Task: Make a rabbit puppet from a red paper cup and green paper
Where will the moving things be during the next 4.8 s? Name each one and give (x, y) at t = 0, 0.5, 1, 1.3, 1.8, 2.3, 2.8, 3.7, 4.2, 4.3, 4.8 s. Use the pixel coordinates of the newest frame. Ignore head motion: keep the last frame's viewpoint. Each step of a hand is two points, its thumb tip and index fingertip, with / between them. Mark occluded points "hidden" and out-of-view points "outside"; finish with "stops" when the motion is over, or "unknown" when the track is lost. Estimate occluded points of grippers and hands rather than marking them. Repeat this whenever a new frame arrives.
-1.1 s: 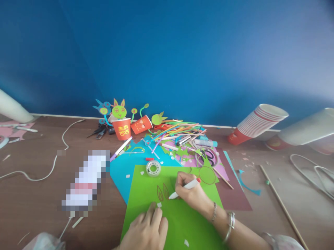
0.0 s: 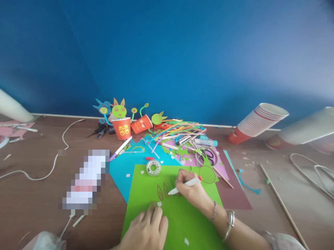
white marker with red end: (186, 185) (185, 186) (185, 185) (185, 187) (185, 186) (185, 186) (185, 186) (179, 188) stops
right hand: (177, 184)/(181, 187) (177, 185)/(182, 188) (177, 183)/(182, 186) (177, 187)/(183, 189) (176, 183)/(182, 188) (178, 185)/(182, 188) (177, 184)/(182, 187) (168, 184)/(174, 189) stops

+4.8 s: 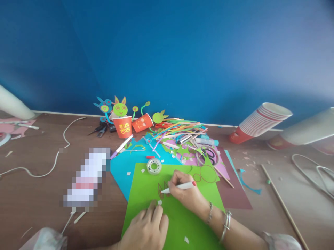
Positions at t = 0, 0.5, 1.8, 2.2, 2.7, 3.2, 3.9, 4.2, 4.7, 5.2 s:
white marker with red end: (180, 187) (180, 188) (181, 188) (180, 187) (181, 187) (180, 186) (181, 187) (181, 189) (180, 187) (187, 180)
right hand: (169, 184)/(175, 188) (171, 186)/(178, 190) (171, 185)/(177, 190) (170, 183)/(175, 188) (171, 184)/(178, 189) (169, 181)/(176, 188) (171, 185)/(177, 189) (171, 186)/(178, 191) (169, 184)/(176, 189) (177, 175)/(183, 181)

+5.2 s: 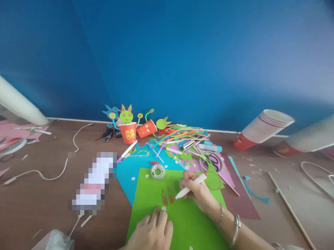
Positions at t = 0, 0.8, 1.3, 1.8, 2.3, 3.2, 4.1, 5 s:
white marker with red end: (191, 186) (192, 177) (191, 174) (189, 178) (175, 155) (163, 155) (175, 152) (202, 184)
red marker cap: (154, 162) (161, 164) (165, 166) (170, 175) (160, 158) (153, 166) hidden hidden
green paper sheet with red drawings: (182, 217) (182, 217) (182, 217) (182, 217) (182, 217) (186, 208) (176, 207) (180, 214)
left hand: (161, 224)/(164, 228) (149, 163)/(155, 162) (164, 169)/(167, 168) (169, 177)/(172, 177) (160, 162)/(161, 161) (187, 202)/(188, 177) (168, 150)/(170, 151) (167, 203)/(175, 201)
right hand: (180, 181)/(187, 187) (194, 172)/(187, 176) (193, 173)/(189, 175) (188, 176)/(183, 178) (206, 156)/(194, 157) (217, 161)/(207, 152) (205, 159)/(199, 157) (187, 179)/(191, 186)

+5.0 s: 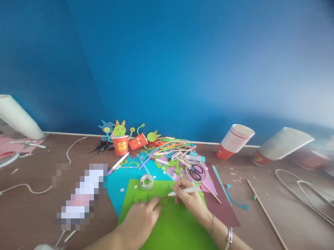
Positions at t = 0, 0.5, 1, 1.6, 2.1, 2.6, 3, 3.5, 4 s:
white marker with red end: (185, 191) (185, 200) (183, 198) stops
left hand: (154, 213)/(162, 212) (149, 215)/(159, 214) stops
right hand: (172, 187)/(176, 193) (171, 193)/(177, 199) (171, 193)/(177, 199) (171, 193)/(178, 199) (172, 193)/(178, 200) stops

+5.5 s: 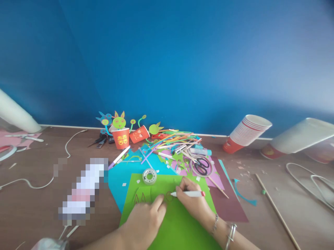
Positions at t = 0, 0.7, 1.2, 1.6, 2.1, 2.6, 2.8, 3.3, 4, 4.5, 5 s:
white marker with red end: (188, 194) (189, 195) (189, 194) (188, 195) (188, 194) (187, 194) (187, 194) (186, 194) (193, 192) (188, 192) (195, 187)
right hand: (177, 188)/(183, 194) (177, 190)/(184, 197) (178, 188)/(184, 194) (177, 190)/(183, 196) (177, 190)/(183, 195) (177, 189)/(183, 195) (177, 189)/(182, 194) (175, 189)/(182, 195) (180, 185)/(187, 193) (177, 188)/(183, 194) (182, 179)/(187, 187)

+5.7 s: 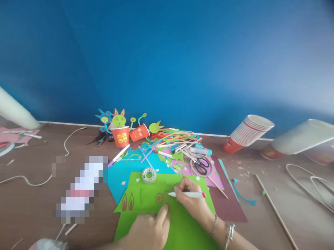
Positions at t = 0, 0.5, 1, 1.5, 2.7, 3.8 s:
left hand: (160, 227)/(165, 216) (162, 227)/(165, 221) (161, 226)/(163, 224) stops

